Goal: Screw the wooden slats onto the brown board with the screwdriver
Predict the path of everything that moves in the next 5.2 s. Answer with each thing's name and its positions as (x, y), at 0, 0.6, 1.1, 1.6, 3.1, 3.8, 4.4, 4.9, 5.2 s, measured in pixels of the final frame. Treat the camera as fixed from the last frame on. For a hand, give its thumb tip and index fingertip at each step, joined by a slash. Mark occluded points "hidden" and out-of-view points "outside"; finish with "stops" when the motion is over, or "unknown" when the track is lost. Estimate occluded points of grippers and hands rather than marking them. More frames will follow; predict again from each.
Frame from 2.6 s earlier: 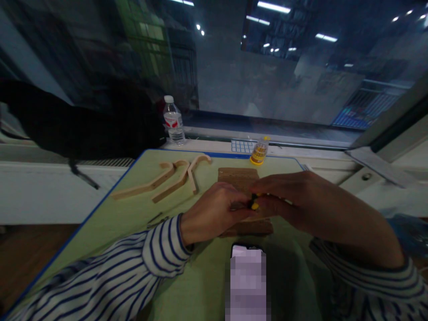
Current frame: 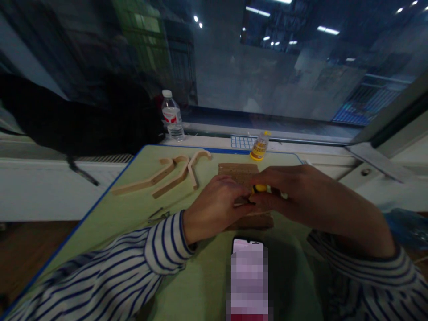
left hand: (259, 208)/(250, 207) (256, 209)/(255, 207) (256, 207)/(254, 211) (259, 209)/(254, 207) (258, 207)/(253, 207) (254, 207)/(252, 209) (258, 207)/(257, 206) stops

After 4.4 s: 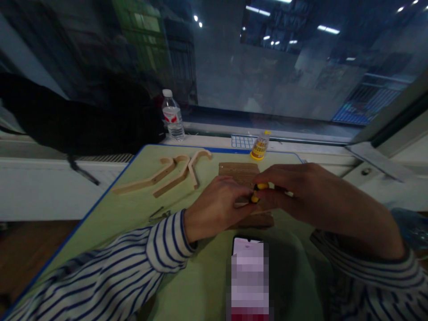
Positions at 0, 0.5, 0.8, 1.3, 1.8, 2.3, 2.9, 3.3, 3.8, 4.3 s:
yellow and black screwdriver: (258, 192) (257, 192) (258, 192) (259, 190) (258, 189) (256, 192) (259, 194) (260, 195) (256, 191) (249, 187)
right hand: (263, 195)/(257, 192) (264, 199)/(250, 192) (263, 198)/(253, 193) (260, 196)/(257, 190) (264, 198)/(247, 183) (263, 197)/(254, 196) (268, 200)/(248, 188) (264, 205)/(250, 191) (256, 203)/(243, 188) (259, 195)/(236, 177)

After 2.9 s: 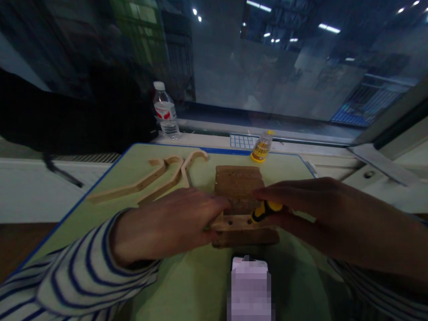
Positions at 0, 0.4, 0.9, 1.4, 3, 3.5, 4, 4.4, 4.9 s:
yellow and black screwdriver: (265, 210) (266, 211) (261, 207) (253, 202) (250, 203) (253, 206) (251, 210) (252, 207) (255, 207)
right hand: (277, 218)/(252, 202) (271, 224)/(253, 205) (262, 223)/(246, 202) (266, 212)/(237, 189) (263, 216)/(234, 189) (256, 222)/(235, 203) (259, 227)/(231, 208) (264, 222)/(232, 198) (254, 225)/(240, 206)

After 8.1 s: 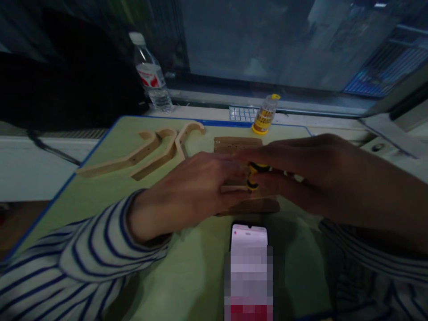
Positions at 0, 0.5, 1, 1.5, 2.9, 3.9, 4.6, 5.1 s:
yellow and black screwdriver: (255, 176) (259, 177) (264, 171) (260, 173) (265, 172) stops
left hand: (253, 191)/(251, 188) (263, 189)/(263, 192) (263, 188)/(264, 196) (266, 189)/(257, 194) (263, 189)/(259, 195) (261, 188)/(262, 193) (265, 192)/(258, 195) (259, 189)/(259, 194)
right hand: (260, 181)/(233, 168) (267, 183)/(241, 172) (263, 186)/(252, 179) (268, 185)/(245, 168) (263, 186)/(264, 177) (268, 183)/(264, 178) (268, 190)/(249, 170) (263, 187)/(260, 179)

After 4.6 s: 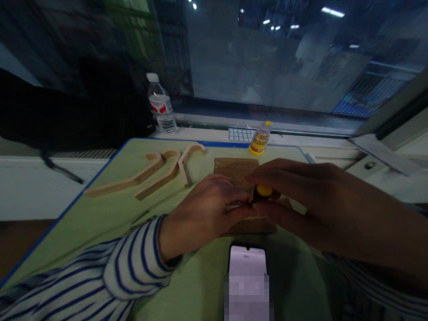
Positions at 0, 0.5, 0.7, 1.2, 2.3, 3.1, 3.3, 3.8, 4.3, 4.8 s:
yellow and black screwdriver: (261, 193) (261, 194) (261, 194) (256, 198) (258, 196) (255, 200) (256, 200) (256, 198) (253, 197) (252, 195)
right hand: (262, 212)/(246, 193) (259, 208)/(256, 201) (255, 208)/(253, 199) (267, 210)/(250, 198) (264, 206)/(258, 197) (269, 207)/(258, 207) (271, 206)/(261, 207) (265, 204)/(256, 202) (264, 204)/(246, 196) (263, 205)/(254, 204)

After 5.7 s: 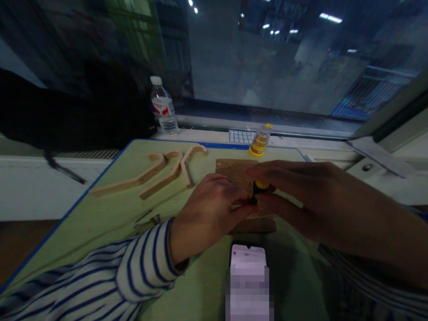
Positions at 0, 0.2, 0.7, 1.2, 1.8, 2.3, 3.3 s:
yellow and black screwdriver: (259, 188) (255, 196) (256, 197) (256, 193) (254, 197) (255, 198) (257, 195)
right hand: (262, 202)/(249, 193) (265, 200)/(249, 197) (270, 199)/(259, 203) (264, 204)/(253, 200) (269, 202)/(245, 195) (265, 202)/(251, 197) (266, 203)/(248, 196)

